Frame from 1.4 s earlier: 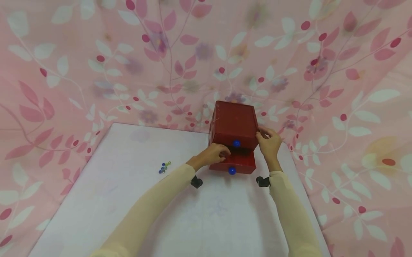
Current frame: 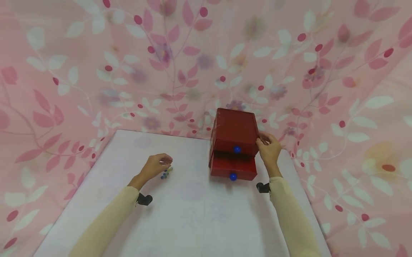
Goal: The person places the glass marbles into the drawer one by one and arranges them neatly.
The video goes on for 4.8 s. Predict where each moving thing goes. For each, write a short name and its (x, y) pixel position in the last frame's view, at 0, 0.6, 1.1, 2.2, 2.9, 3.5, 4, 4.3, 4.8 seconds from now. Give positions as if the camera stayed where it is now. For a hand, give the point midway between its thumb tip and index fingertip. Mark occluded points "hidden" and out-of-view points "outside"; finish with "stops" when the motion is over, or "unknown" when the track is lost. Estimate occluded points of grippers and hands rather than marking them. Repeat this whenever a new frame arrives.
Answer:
blue glass marble: (162, 177) (162, 177) (162, 177) (161, 177) (161, 177) (165, 171) (177, 164) (183, 163) (196, 156)
left hand: (169, 164) (157, 172) (159, 176) (161, 179) (159, 178) (164, 171) (175, 165) (181, 163) (194, 156)

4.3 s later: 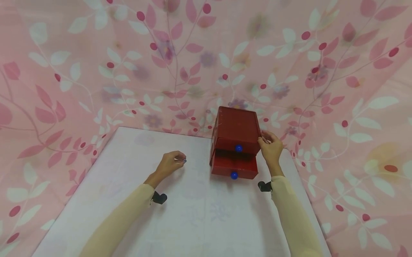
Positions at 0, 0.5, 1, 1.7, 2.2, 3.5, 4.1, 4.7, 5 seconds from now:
blue glass marble: (185, 161) (197, 154) (207, 154) (220, 157) (225, 161) hidden hidden hidden hidden
left hand: (182, 161) (195, 155) (206, 154) (219, 157) (225, 162) (227, 163) (220, 156) (195, 156) (181, 160)

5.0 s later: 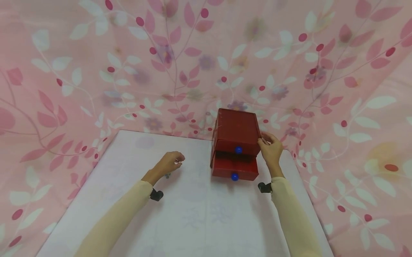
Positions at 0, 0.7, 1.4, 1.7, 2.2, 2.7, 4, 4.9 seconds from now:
dark blue glass marble: (167, 170) (167, 170) (167, 170) (168, 170) (167, 170) (167, 170) (169, 165) (181, 158)
left hand: (181, 162) (166, 168) (165, 170) (166, 170) (166, 171) (165, 171) (167, 165) (180, 159)

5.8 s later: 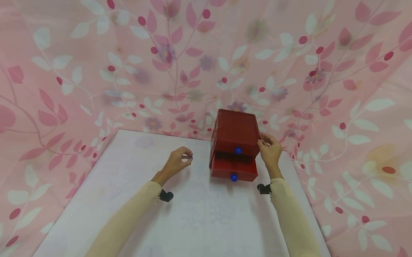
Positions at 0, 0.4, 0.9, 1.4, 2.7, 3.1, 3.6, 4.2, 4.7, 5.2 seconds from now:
dark blue glass marble: (191, 158) (197, 156) (205, 155) (211, 156) (225, 160) (227, 161) hidden hidden hidden hidden
left hand: (190, 158) (196, 157) (204, 156) (211, 157) (224, 162) (226, 163) stops

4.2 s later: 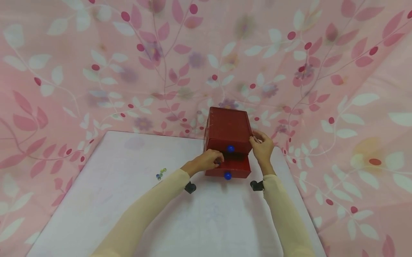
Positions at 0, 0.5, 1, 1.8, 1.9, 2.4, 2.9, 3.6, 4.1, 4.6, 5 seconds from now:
left hand: (220, 165) (220, 164) (220, 162) (186, 158) (182, 159) (169, 164) (157, 168) (156, 175) stops

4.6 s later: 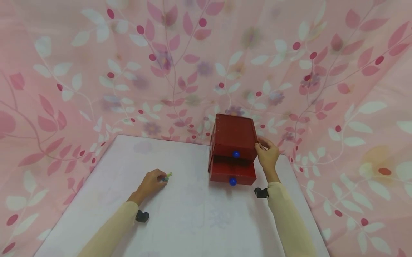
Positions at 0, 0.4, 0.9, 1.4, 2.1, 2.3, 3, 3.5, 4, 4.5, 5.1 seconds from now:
light blue glass marble: (164, 179) (164, 179) (164, 178) (164, 178) (165, 177) (167, 175) (175, 172) (183, 168) (192, 167) (200, 166) (208, 164)
left hand: (164, 181) (163, 180) (162, 180) (162, 179) (163, 179) (163, 177) (173, 173) (183, 170) (192, 168) (200, 166) (208, 164)

